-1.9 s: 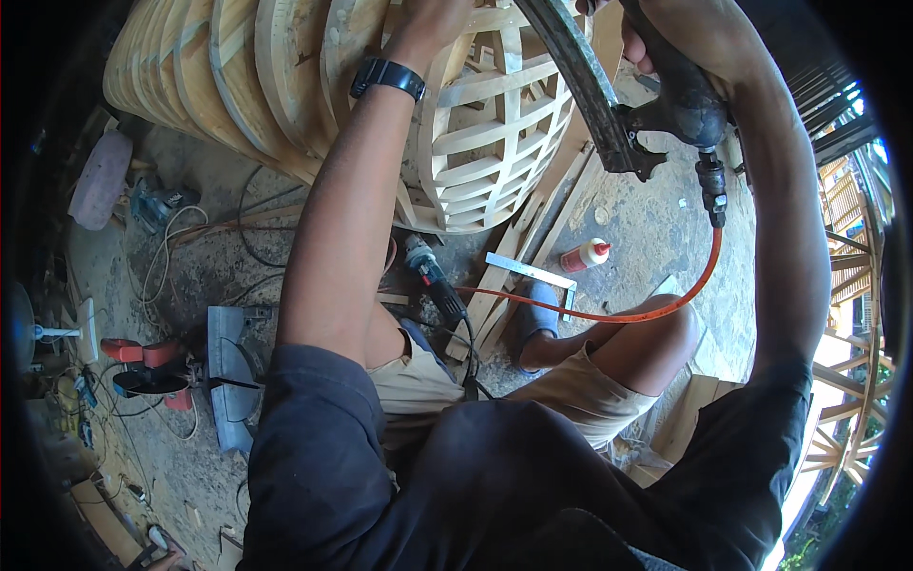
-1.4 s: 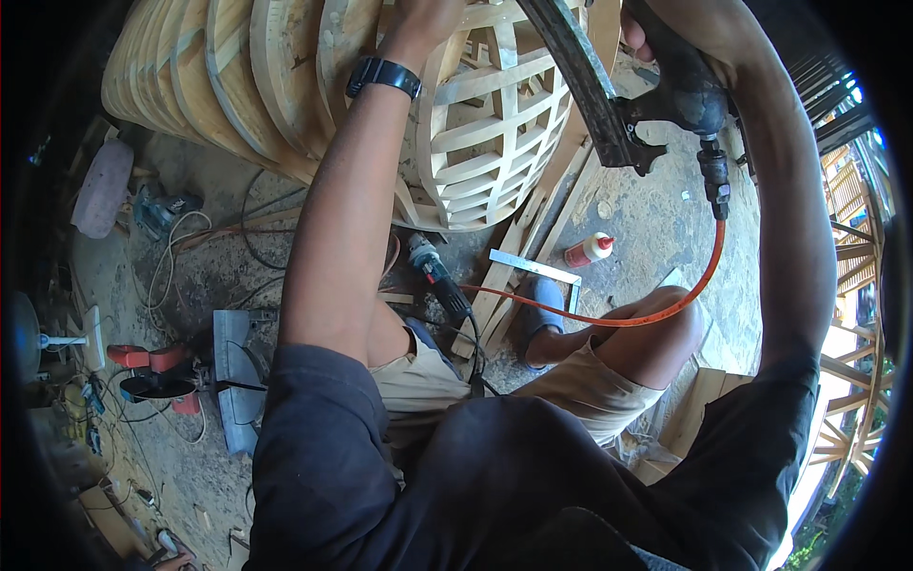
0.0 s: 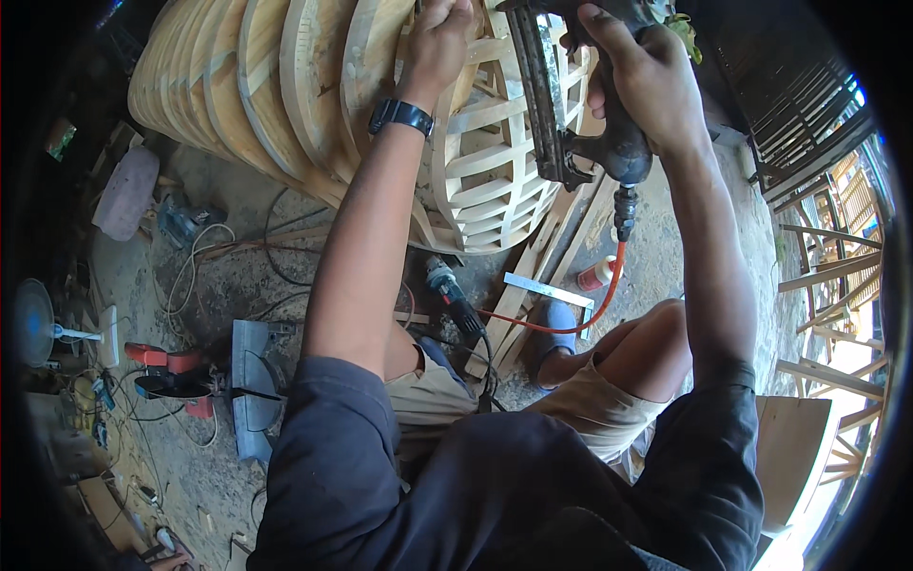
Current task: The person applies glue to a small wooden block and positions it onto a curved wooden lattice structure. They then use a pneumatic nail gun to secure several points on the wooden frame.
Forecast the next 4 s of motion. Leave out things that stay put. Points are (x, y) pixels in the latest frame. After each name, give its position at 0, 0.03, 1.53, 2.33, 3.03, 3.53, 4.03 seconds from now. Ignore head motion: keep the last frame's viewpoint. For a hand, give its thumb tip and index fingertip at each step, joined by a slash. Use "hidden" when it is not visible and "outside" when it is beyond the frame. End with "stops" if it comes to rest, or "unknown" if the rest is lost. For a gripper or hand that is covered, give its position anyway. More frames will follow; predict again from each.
pneumatic nail gun: (592, 79) (593, 80) (585, 83) (593, 86) (621, 108) (608, 102) (582, 82)
right hand: (597, 15)/(593, 48) (595, 16)/(591, 49) (572, 31)/(574, 99) (600, 32)/(583, 45) (634, 52)/(604, 85) (622, 46)/(587, 77) (576, 62)/(571, 73)

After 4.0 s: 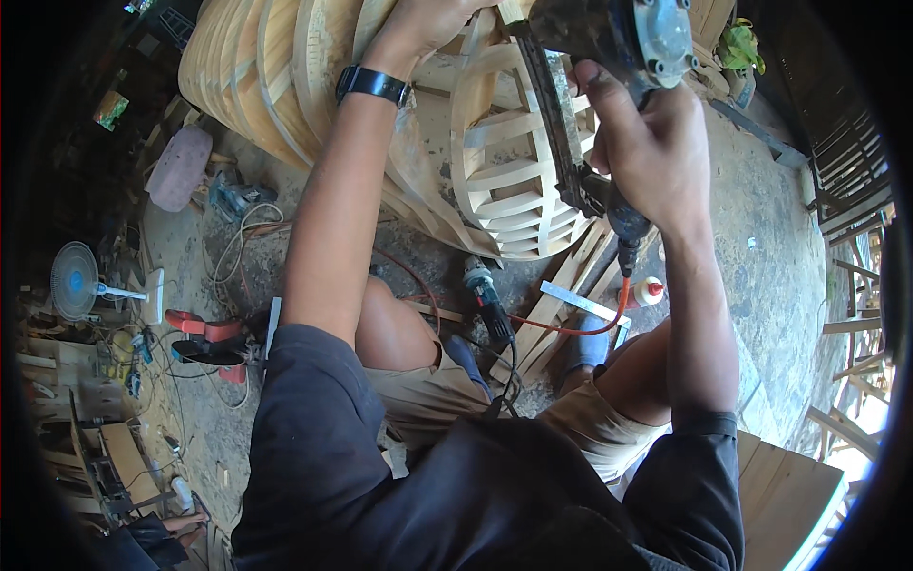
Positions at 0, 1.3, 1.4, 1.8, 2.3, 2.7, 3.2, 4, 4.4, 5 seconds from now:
pneumatic nail gun: (599, 93) (680, 99) (650, 100) (614, 92) (603, 92) (599, 95) (609, 95) (639, 87) (626, 69) (612, 73)
left hand: outside/(494, 2) (479, 2)/(471, 7) (481, 0)/(475, 6) (477, 1)/(479, 7) (477, 13)/(472, 6) (474, 20)/(468, 4) (478, 6)/(478, 4) outside/(495, 7) outside/(492, 5) outside/(494, 7)
right hand: (587, 70)/(589, 81) (712, 57)/(671, 81) (686, 50)/(643, 77) (648, 41)/(614, 70) (637, 39)/(608, 69) (630, 37)/(606, 77) (640, 39)/(615, 80) outside/(639, 61) outside/(625, 28) outside/(586, 5)

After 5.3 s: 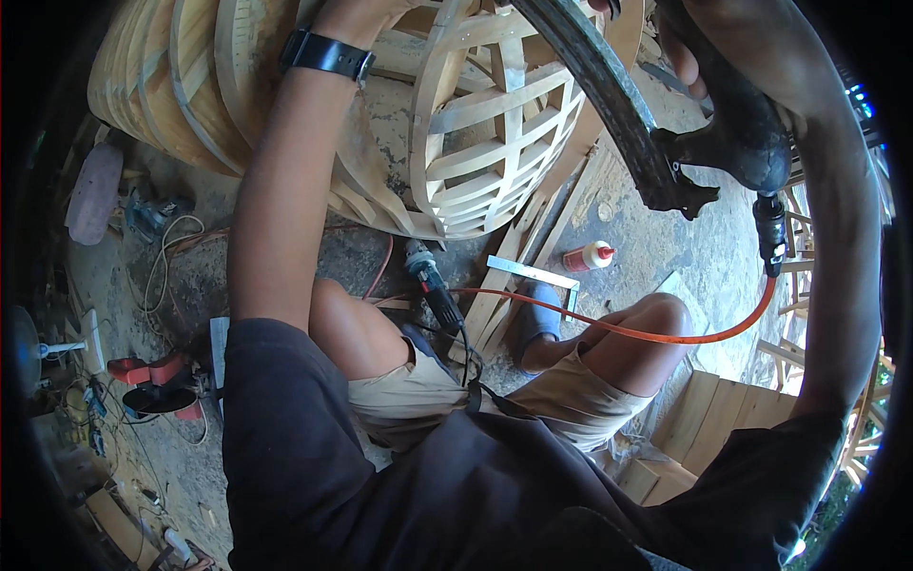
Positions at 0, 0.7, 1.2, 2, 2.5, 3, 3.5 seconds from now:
pneumatic nail gun: (678, 79) (694, 91) (782, 165) (648, 269) (629, 283) stops
right hand: outside outside (819, 141)/(789, 128) (635, 277)/(636, 275) (608, 287)/(619, 266) (648, 295)/(652, 286) (720, 247)/(720, 220)

